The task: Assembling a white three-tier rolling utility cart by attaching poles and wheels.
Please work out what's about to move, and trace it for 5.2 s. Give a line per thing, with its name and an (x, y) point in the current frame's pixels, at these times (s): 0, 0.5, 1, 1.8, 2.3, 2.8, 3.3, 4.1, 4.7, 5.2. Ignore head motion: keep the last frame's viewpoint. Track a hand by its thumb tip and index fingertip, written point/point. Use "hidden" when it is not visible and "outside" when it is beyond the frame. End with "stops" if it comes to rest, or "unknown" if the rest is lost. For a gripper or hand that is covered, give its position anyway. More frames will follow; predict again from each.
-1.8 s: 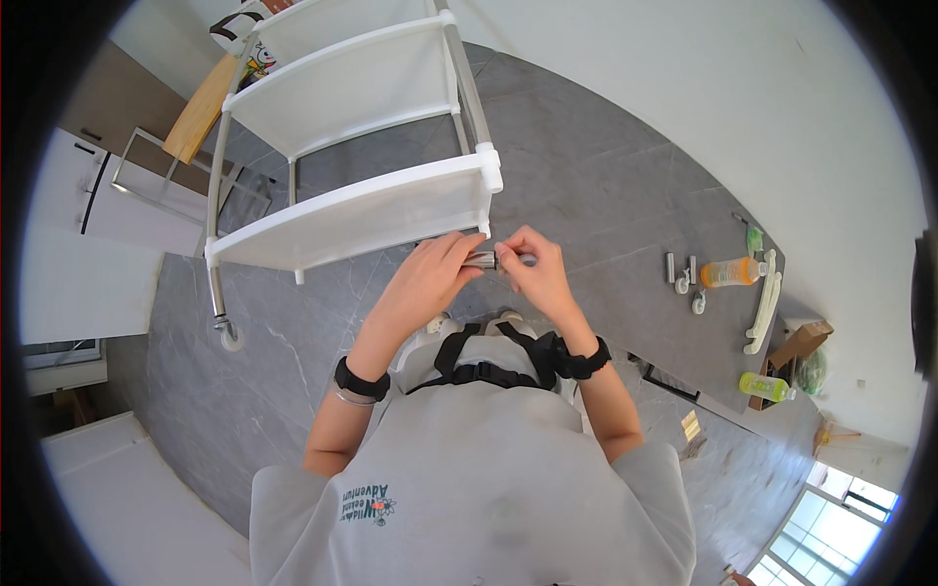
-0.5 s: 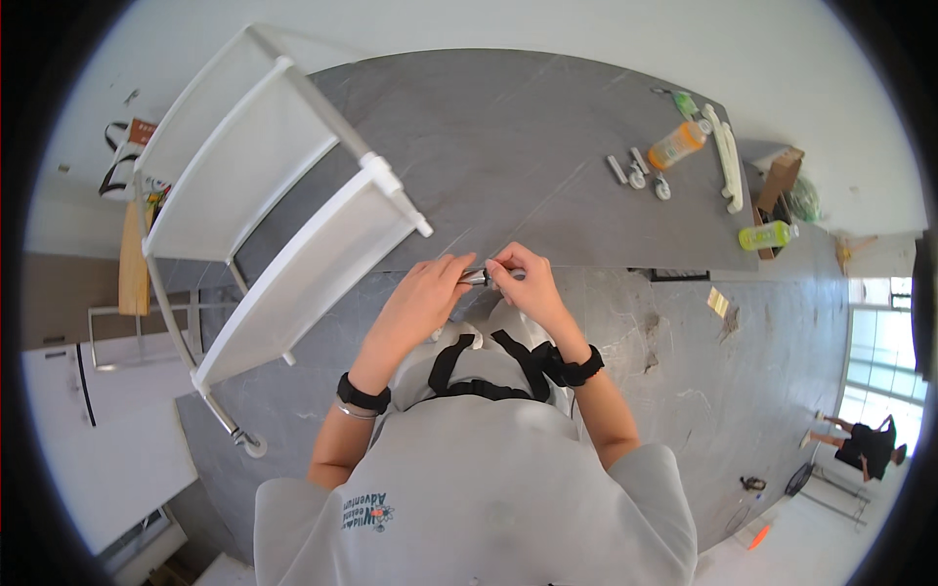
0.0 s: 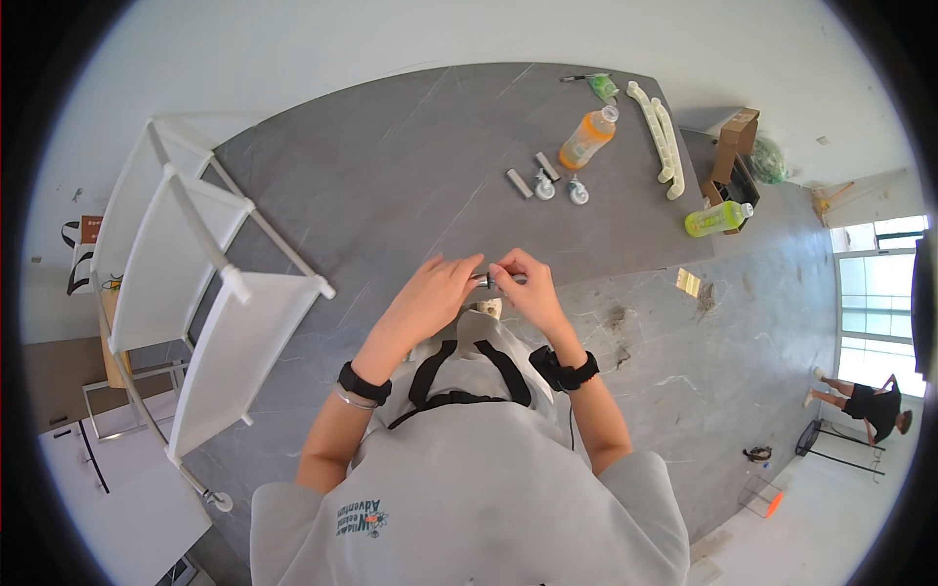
short metal tube: (478, 280) (526, 240) (526, 233) (507, 237) (495, 242) (496, 225) (477, 230) (497, 204) (500, 199) (544, 202)
white swivel caster wheel: (509, 280) (554, 237) (556, 231) (535, 235) (519, 243) (526, 231) (506, 234) (522, 209) (521, 200) (569, 207)
orange drink bottle: (588, 138) (588, 138) (588, 138) (588, 138) (588, 138) (588, 138) (578, 143) (622, 130) (640, 94) (640, 94)
left hand: (475, 295)/(482, 258) (525, 254)/(528, 215) (528, 245)/(530, 208) (510, 252)/(506, 228) (500, 259)/(498, 238) (510, 240)/(502, 220) (495, 243)/(482, 225) (512, 217)/(500, 199) (514, 210)/(502, 193) (544, 212)/(543, 193)
right hand: (492, 268)/(500, 274) (539, 229)/(544, 237) (540, 223)/(546, 230) (520, 236)/(522, 230) (503, 243)/(509, 230) (563, 199)/(587, 183) (555, 171)/(573, 141) (588, 152)/(615, 142) (617, 126)/(638, 125) (562, 200)/(563, 194)

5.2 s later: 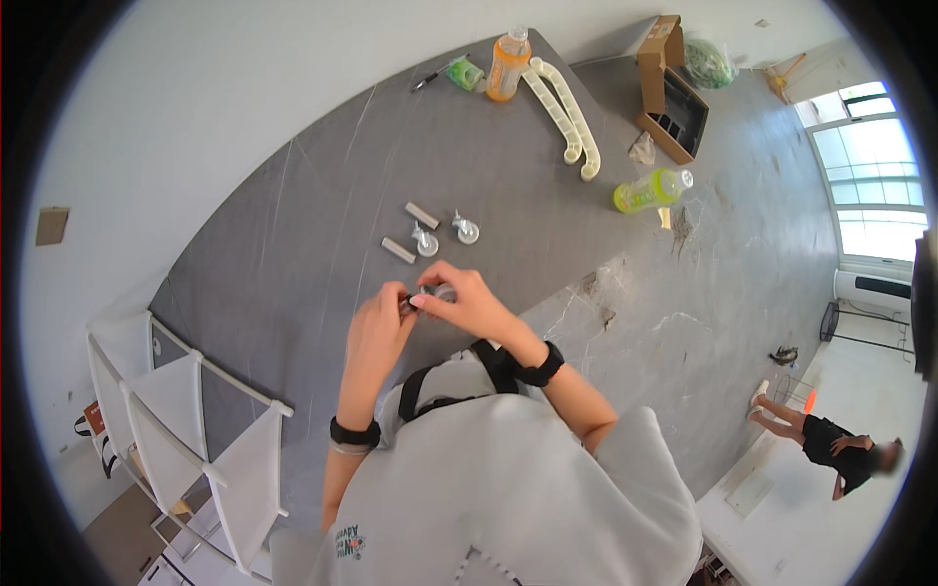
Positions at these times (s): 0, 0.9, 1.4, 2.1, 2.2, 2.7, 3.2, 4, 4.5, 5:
short metal tube: (405, 305) (419, 338) (420, 318) (383, 337) (381, 338) (392, 334) (410, 323) (413, 315) (416, 307) (429, 296)
white swivel caster wheel: (435, 294) (451, 335) (449, 312) (409, 322) (411, 323) (417, 318) (437, 313) (443, 303) (446, 295) (456, 283)
green drink bottle: (652, 190) (652, 190) (639, 176) (627, 193) stops
left hand: (413, 308)/(403, 291) (427, 349)/(422, 326) (429, 332)/(422, 308) (397, 347)/(382, 322) (394, 346)/(380, 322) (400, 340)/(389, 308) (418, 336)/(411, 300) (419, 325)/(412, 291) (419, 315)/(409, 276) (433, 308)/(423, 276)
right hand: (418, 301)/(423, 284) (633, 217)/(650, 198) (597, 187)/(638, 194) (391, 333)/(396, 319) (390, 329)/(396, 318) (401, 319)/(409, 310) (420, 312)/(430, 305) (425, 305)/(434, 298) (429, 297)/(439, 291) (439, 285)/(447, 281)

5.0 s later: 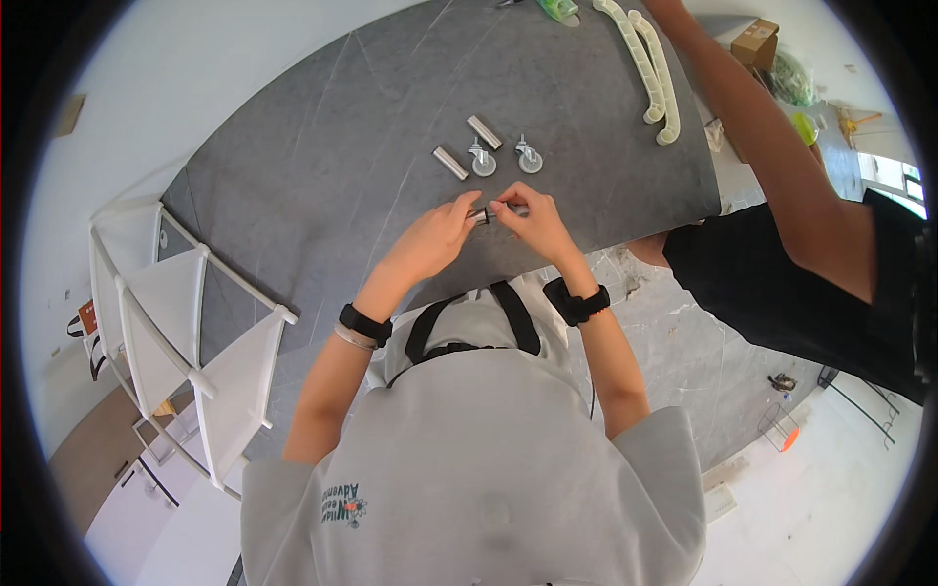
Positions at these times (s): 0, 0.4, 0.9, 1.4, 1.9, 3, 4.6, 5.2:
short metal tube: (478, 217) (424, 209) (464, 141) (447, 136) stops
white swivel caster wheel: (511, 209) (568, 176) (509, 121) (520, 112) stops
short metal tube: (237, 500) (237, 500) (237, 500) (237, 500) (237, 500) (233, 471) (260, 505) (279, 475)
white swivel caster wheel: (259, 510) (259, 510) (259, 510) (259, 510) (259, 510) hidden (264, 510) (301, 486)
left hand: (479, 231)/(476, 195) (436, 218)/(427, 197) (462, 151)/(464, 130) (345, 254)/(332, 241) (323, 427)/(317, 427) (239, 466)/(243, 476) (263, 501)/(256, 497) (278, 474)/(277, 464)
right hand: (492, 208)/(500, 206) (544, 173)/(550, 172) (497, 130)/(502, 114) (545, 136)/(540, 139) (378, 296)/(380, 305) (228, 454)/(215, 453) (263, 493)/(249, 488) (305, 476)/(296, 463)

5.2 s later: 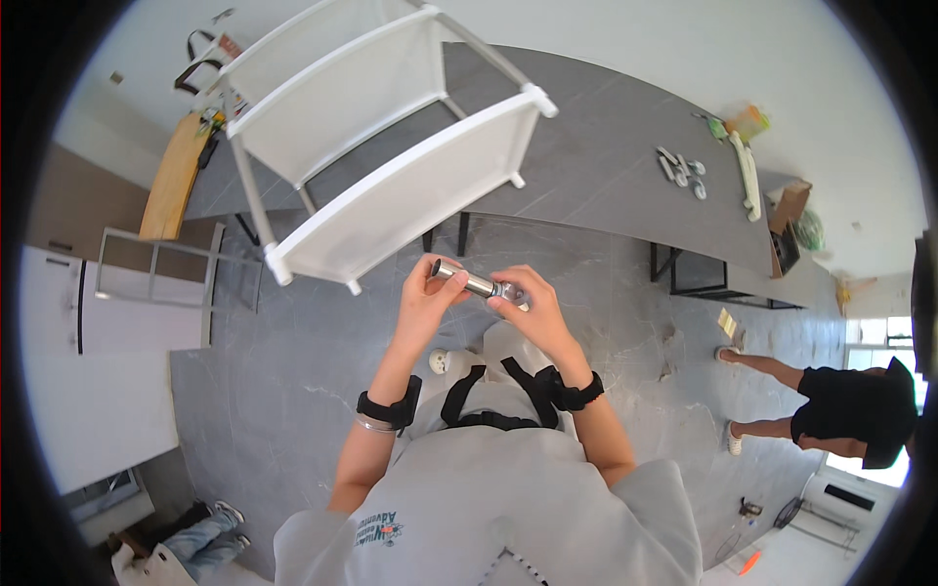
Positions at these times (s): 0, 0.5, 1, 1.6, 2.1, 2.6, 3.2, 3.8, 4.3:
short metal tube: (462, 278) (592, 246) (668, 232) (690, 198) (707, 189) (704, 187) (707, 186) (696, 188) (686, 167)
white swivel caster wheel: (510, 294) (632, 269) (687, 241) (707, 209) (722, 196) (718, 193) (719, 191) (709, 192) (708, 176)
left hand: (462, 275)/(458, 270) (591, 233)/(580, 240) (655, 243)/(665, 225) (683, 205)/(690, 194) (703, 193)/(710, 181) (697, 196)/(699, 180) (702, 191)/(713, 165) (687, 199)/(688, 180) (662, 174)/(675, 144)
right hand: (487, 307)/(496, 278) (605, 273)/(614, 256) (672, 232)/(667, 235) (693, 201)/(693, 212) (707, 191)/(708, 203) (706, 185)/(707, 197) (705, 187)/(706, 198) (697, 185)/(699, 191) (697, 169)/(698, 180)

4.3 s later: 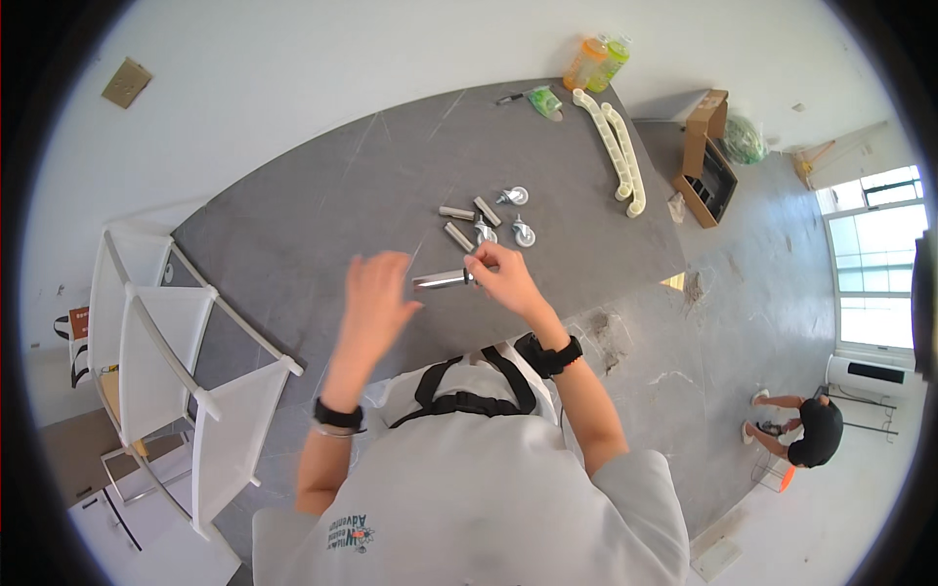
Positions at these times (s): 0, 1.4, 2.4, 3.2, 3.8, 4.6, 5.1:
short metal tube: (440, 280) (473, 284) (467, 287) (465, 288) (466, 286) (464, 291) (461, 295)
left hand: (412, 306)/(407, 258) (471, 292)/(477, 249) (475, 297)/(465, 280) (471, 304)/(466, 280) stops
right hand: (467, 259)/(479, 270) (480, 267)/(487, 278) (474, 276)/(485, 277) (473, 276)/(483, 276) (477, 274)/(485, 274) (472, 278)/(481, 277) (473, 281)/(481, 282)

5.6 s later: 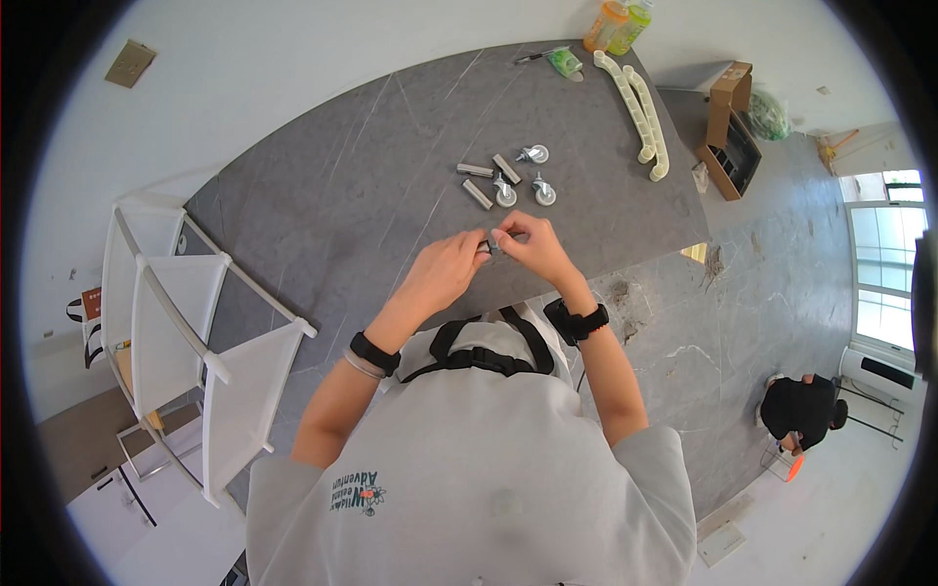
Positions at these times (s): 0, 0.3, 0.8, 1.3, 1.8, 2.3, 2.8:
short metal tube: (482, 248) (480, 248) (477, 252) (477, 246) (485, 252) (492, 252) (456, 245)
white swivel caster wheel: (509, 240) (507, 241) (508, 240) (509, 239) (518, 242) (524, 243) (558, 227)
left hand: (489, 263)/(480, 240) (480, 262)/(473, 240) (482, 264)/(469, 243) (476, 263)/(470, 241) (490, 265)/(480, 248) (496, 263)/(489, 239) (459, 256)/(454, 243)
right hand: (495, 234)/(503, 234) (493, 236)/(501, 236) (492, 236)/(501, 237) (493, 233)/(500, 234) (501, 239)/(508, 238) (509, 235)/(515, 238) (550, 213)/(553, 223)

